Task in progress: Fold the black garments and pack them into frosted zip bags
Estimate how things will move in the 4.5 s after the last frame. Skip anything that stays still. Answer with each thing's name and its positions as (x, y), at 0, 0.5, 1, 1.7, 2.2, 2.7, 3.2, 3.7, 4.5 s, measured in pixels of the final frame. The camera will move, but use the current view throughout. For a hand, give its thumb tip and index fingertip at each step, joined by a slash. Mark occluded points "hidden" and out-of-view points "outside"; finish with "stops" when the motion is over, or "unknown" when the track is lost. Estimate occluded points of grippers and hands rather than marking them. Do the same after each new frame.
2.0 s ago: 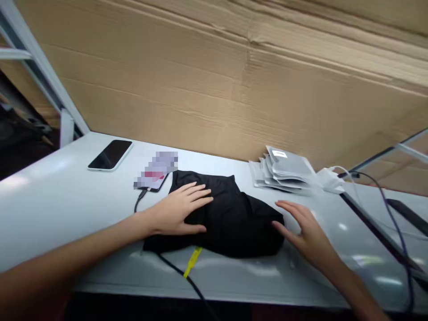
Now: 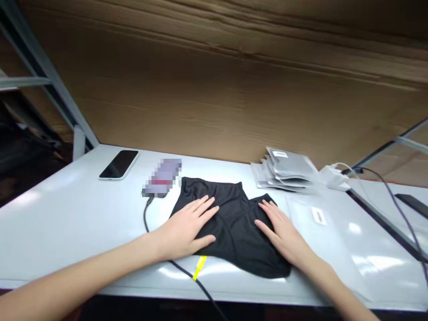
black fabric garment: (231, 226) (226, 215) (222, 212) (221, 213) (214, 212) stops
left hand: (214, 237)/(219, 208) (208, 226)/(213, 199) (201, 224)/(209, 206) (200, 211)/(205, 212) (203, 217)/(213, 199) stops
right hand: (259, 219)/(259, 204) (250, 210)/(252, 195) (251, 207)/(252, 194) (252, 206)/(251, 194) (220, 203)/(220, 185) stops

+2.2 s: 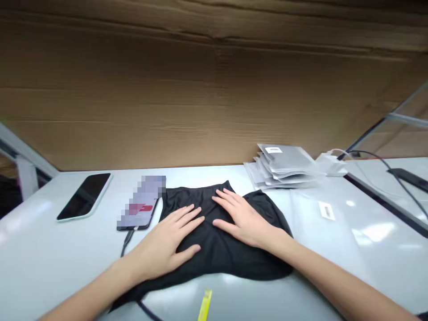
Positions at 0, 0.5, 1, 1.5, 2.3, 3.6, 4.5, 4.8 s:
right hand: (216, 223)/(214, 199) (215, 225)/(211, 201) (215, 226)/(211, 201) (216, 226)/(211, 201) (217, 225)/(212, 202) (260, 203)/(274, 215) (272, 171)/(252, 182) (272, 174)/(289, 206)

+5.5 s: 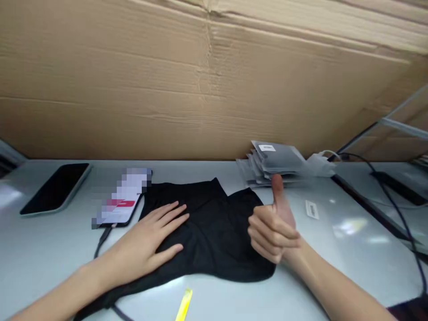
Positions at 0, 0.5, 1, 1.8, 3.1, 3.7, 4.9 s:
right hand: (270, 177)/(298, 234) (273, 174)/(260, 186) (266, 172)/(277, 204) (271, 176)/(274, 224) (249, 230)/(247, 235) (266, 172)/(274, 207) (263, 173)/(273, 206)

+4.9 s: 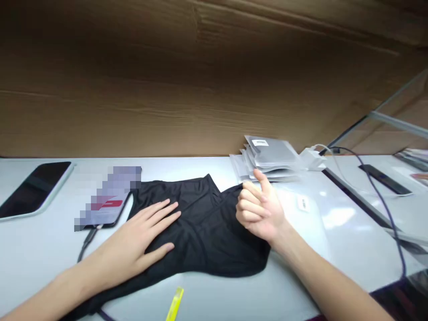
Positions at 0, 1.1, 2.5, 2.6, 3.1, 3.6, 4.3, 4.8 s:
left hand: (169, 243)/(182, 215) (168, 242)/(182, 214) (168, 243)/(182, 215) (168, 244)/(182, 214) (169, 244)/(182, 215) (170, 246)/(180, 215) (169, 246)/(180, 215) (164, 246)/(175, 223)
right hand: (254, 167)/(264, 201) (259, 172)/(268, 209) (241, 244)/(247, 245) (266, 203)/(255, 236) (244, 175)/(262, 227) (277, 223)/(279, 301) (234, 270)/(205, 238) (251, 272)/(237, 248)

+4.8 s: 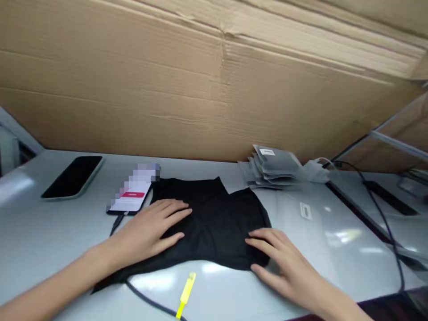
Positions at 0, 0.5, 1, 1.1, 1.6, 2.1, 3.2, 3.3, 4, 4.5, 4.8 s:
black fabric garment: (201, 225) (202, 226) (203, 219) (204, 217) (203, 217) (204, 217) (204, 223) (203, 225) (204, 224) (210, 225) (208, 224)
right hand: (256, 265)/(244, 244) (272, 257)/(265, 257) (268, 226)/(267, 229) (265, 219)/(263, 219) (259, 243)/(250, 243) (223, 199)/(221, 183) (239, 229)/(232, 218) (260, 220)/(255, 212) (265, 221)/(262, 207) (261, 214)/(259, 202) (261, 216)/(259, 203)

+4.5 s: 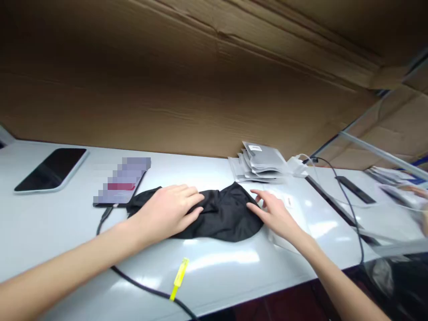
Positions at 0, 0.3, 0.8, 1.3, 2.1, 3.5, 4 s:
black fabric garment: (202, 214) (200, 215) (202, 212) (198, 215) (186, 214) (194, 212) (183, 228)
left hand: (198, 206)/(200, 203) (211, 193)/(208, 196) (217, 216)/(215, 211) (194, 211)/(201, 211) (174, 215)/(176, 207) (150, 201)/(154, 200) (174, 215)/(172, 198)
right hand: (249, 203)/(248, 193) (249, 205)/(247, 194) (261, 206)/(256, 190) (233, 208)/(225, 199) (224, 220)/(228, 206) (223, 214)/(223, 192) (203, 215)/(204, 206)

